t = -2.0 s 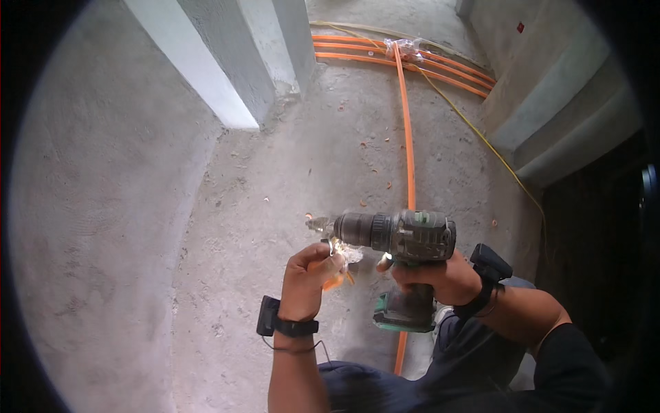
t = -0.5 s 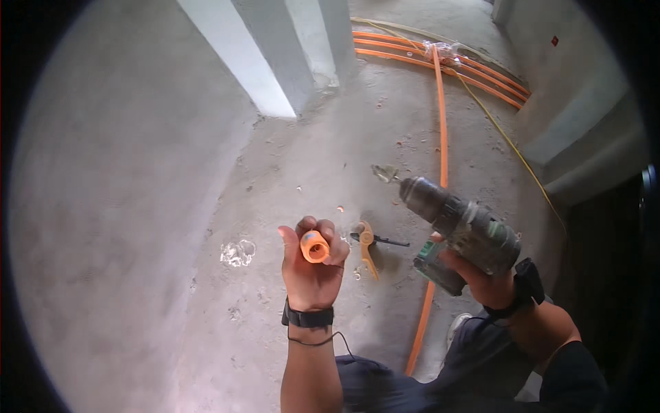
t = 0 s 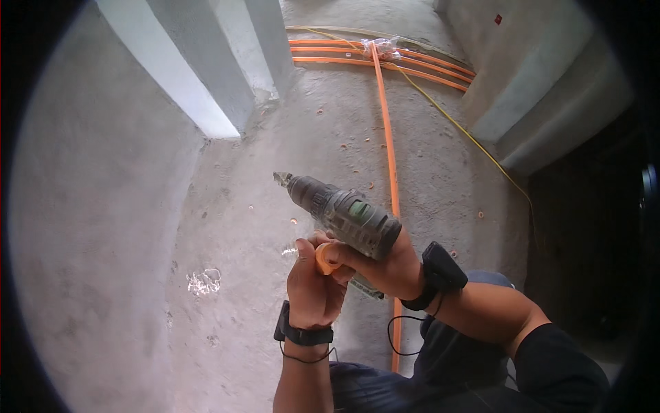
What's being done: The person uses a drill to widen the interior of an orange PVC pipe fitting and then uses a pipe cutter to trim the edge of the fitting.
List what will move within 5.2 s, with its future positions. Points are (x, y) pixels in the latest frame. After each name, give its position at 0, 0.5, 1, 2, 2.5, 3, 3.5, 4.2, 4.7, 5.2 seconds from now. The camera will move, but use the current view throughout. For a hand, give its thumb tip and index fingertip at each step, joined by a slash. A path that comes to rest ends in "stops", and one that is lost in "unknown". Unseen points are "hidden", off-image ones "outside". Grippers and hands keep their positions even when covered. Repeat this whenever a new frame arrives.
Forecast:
green and grey cordless drill: (349, 219) (343, 227) (346, 224) (372, 231) (373, 239) (374, 242) (372, 244) (371, 243) (371, 245) (371, 249)
orange PVC pipe fitting: (326, 258) (310, 272) (318, 265) (272, 281) (205, 280) (188, 288) (186, 283) (192, 279) (201, 275) (214, 259)
left hand: (292, 238)/(328, 238) (278, 252)/(312, 259) (284, 244)/(319, 246) (244, 255)/(274, 255) (169, 272)/(197, 256) (148, 292)/(174, 265) (150, 287)/(177, 261) (158, 276)/(184, 256) (157, 276)/(189, 251) (167, 259)/(205, 239)
right hand: (331, 258)/(334, 226) (326, 261)/(327, 231) (331, 260)/(336, 223) (361, 266)/(355, 228) (365, 276)/(353, 235) (368, 276)/(353, 240) (366, 280)/(352, 241) (363, 288)/(345, 237) (363, 291)/(350, 246) (367, 296)/(350, 252)

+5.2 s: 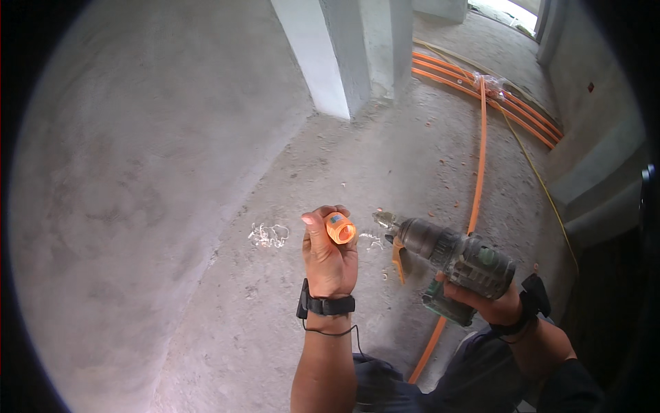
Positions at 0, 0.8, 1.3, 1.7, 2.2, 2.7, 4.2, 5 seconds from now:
green and grey cordless drill: (466, 263) (461, 268) (457, 268) (459, 263) (455, 272) (457, 289) (494, 273) (495, 278)
orange PVC pipe fitting: (340, 228) (354, 224) (374, 230) (372, 227) (380, 246) (386, 258) (346, 259) (357, 273)
left hand: (297, 214)/(333, 208) (318, 207)/(348, 205) (351, 205)/(368, 206) (362, 214)/(365, 213) (370, 217)/(372, 238) (383, 230)/(384, 250) (329, 224)/(344, 245) (337, 240)/(358, 265)
right hand: (450, 295)/(451, 260) (449, 301)/(451, 264) (448, 300)/(447, 258) (451, 296)/(447, 261) (447, 302)/(445, 270) (453, 312)/(451, 273) (480, 298)/(487, 266) (476, 306)/(480, 276)

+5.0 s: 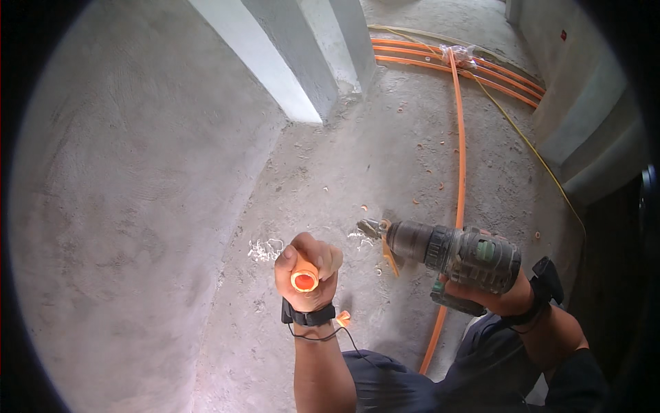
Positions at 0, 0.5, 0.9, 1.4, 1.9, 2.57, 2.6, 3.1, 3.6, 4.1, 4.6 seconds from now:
green and grey cordless drill: (466, 260) (477, 243) (480, 234) (472, 215) (475, 222) (433, 283) (435, 287) (435, 302) (437, 321) stops
orange PVC pipe fitting: (304, 276) (322, 236) (309, 232) (306, 250) (346, 297) (346, 297) (346, 297) hidden hidden hidden hidden
orange PVC pipe fitting: (343, 319) (343, 319) (343, 319) (343, 319) (343, 319) (322, 286) (324, 283) (337, 286) (357, 293) (363, 295) (364, 295)
left hand: (285, 247)/(315, 267) (296, 234)/(312, 225) (285, 230)/(307, 217) (290, 240)/(305, 242) (345, 303)/(333, 296) (317, 281)/(323, 272) (312, 276)/(322, 267) (317, 264)/(339, 262) (346, 270)/(363, 285) (352, 270)/(367, 287) (355, 270)/(369, 286)
right hand: (449, 294)/(447, 261) (455, 277)/(456, 241) (461, 266)/(460, 242) (456, 234)/(450, 227) (457, 241)/(455, 232) (445, 311)/(432, 277) (446, 317)/(433, 283) (447, 332)/(430, 290) (441, 341)/(432, 306) (442, 338)/(432, 306) (442, 333)/(431, 305)

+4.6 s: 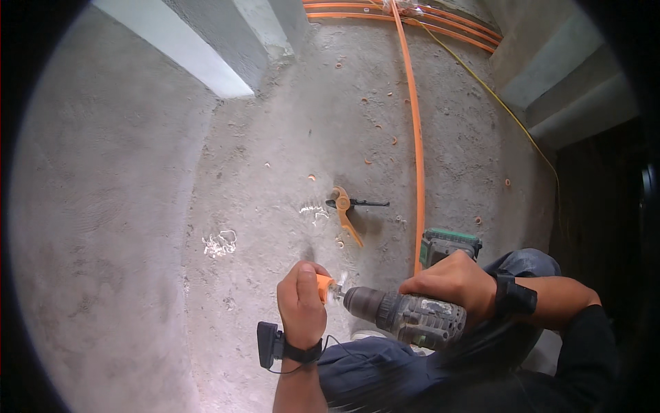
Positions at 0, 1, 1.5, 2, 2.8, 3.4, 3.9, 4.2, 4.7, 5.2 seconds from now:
green and grey cordless drill: (415, 315) (414, 322) (416, 323) (408, 315) (413, 322) (414, 316) (413, 320) (413, 324) (415, 324) (390, 239)
orange PVC pipe fitting: (324, 288) (325, 294) (324, 294) (323, 289) (325, 294) (321, 288) (322, 292) (324, 295) (326, 292) (308, 257)
left hand: (306, 263)/(328, 276) (307, 267)/(328, 283) (302, 268)/(327, 281) (302, 263)/(324, 277) (304, 266)/(327, 281) (301, 263)/(324, 278) (301, 266)/(321, 280) (306, 268)/(325, 283) (307, 266)/(327, 281) (297, 233)/(310, 244)
right hand: (423, 320)/(405, 293) (422, 324)/(406, 300) (423, 332)/(405, 301) (421, 328)/(401, 296) (420, 327)/(406, 302) (421, 330)/(404, 295) (421, 323)/(405, 298) (421, 325)/(407, 301) (422, 323)/(408, 298) (390, 275)/(385, 257)

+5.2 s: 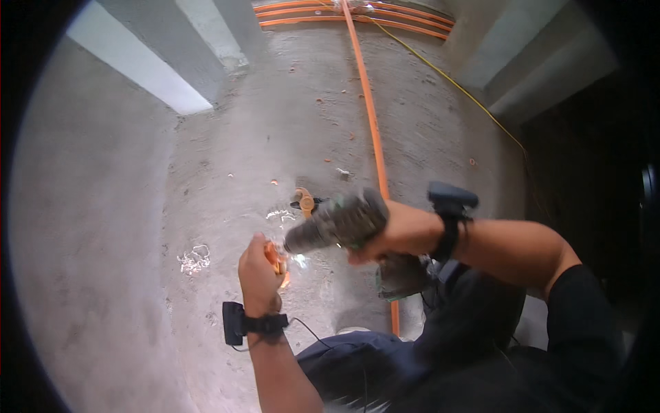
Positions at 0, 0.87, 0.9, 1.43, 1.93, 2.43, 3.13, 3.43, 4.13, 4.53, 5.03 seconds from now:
green and grey cordless drill: (349, 225) (369, 268) (372, 271) (393, 297) (385, 283) (400, 242) (395, 205) (380, 215) (378, 200) (363, 217) (368, 204)
orange PVC pipe fitting: (272, 255) (290, 285) (293, 287) (305, 294) (290, 283) (225, 282) (231, 291) (294, 291) (270, 258) (276, 253) (210, 267)
left hand: (259, 233)/(274, 243) (272, 256)/(294, 267) (273, 256)/(295, 268) (287, 271)/(306, 281) (277, 260)/(295, 271) (214, 262)/(232, 264) (199, 265)/(226, 265) (267, 263)/(283, 224) (234, 237)/(249, 238) (261, 235)/(273, 236) (194, 255)/(197, 254)
right hand: (354, 261)/(347, 245) (390, 286)/(360, 258) (391, 289)/(362, 261) (406, 300)/(377, 277) (405, 302)/(373, 269) (410, 273)/(389, 238) (395, 249)/(378, 220) (383, 260)/(367, 237) (374, 245)/(361, 223) (362, 254)/(348, 218) (367, 243)/(349, 205)

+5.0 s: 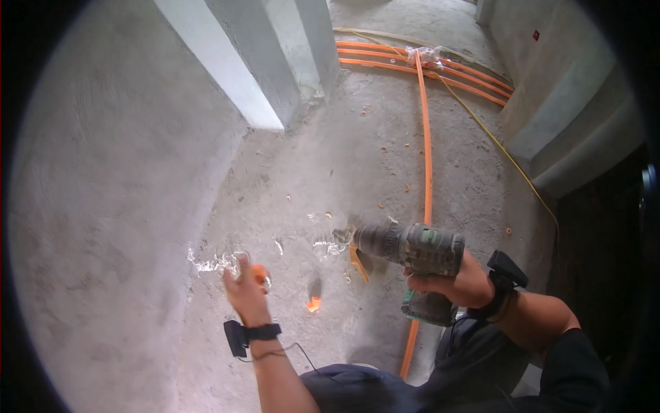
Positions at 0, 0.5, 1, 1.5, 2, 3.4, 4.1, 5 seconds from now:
green and grey cordless drill: (419, 254) (426, 254) (422, 255) (405, 283) (404, 264) (493, 224) stops
orange PVC pipe fitting: (259, 274) (318, 290) (293, 269) (290, 279) (293, 271) hidden (372, 306) (303, 327)
orange and black pipe cutter: (357, 259) (357, 259) (357, 259) (357, 259) (357, 259) (357, 259) (357, 259) (377, 237)
left hand: (247, 259)/(249, 258) (301, 262)/(313, 266) (263, 248)/(292, 252) (260, 251)/(292, 263) (260, 251)/(296, 250) (299, 317)/(294, 312) (378, 306)/(369, 297) (313, 319)/(308, 314)
right hand: (411, 285)/(403, 252) (413, 286)/(409, 258) (410, 288)/(406, 260) (402, 314)/(394, 282) (400, 304)/(398, 253) (493, 223)/(493, 219) (409, 267)/(408, 246) (382, 264)/(377, 243)

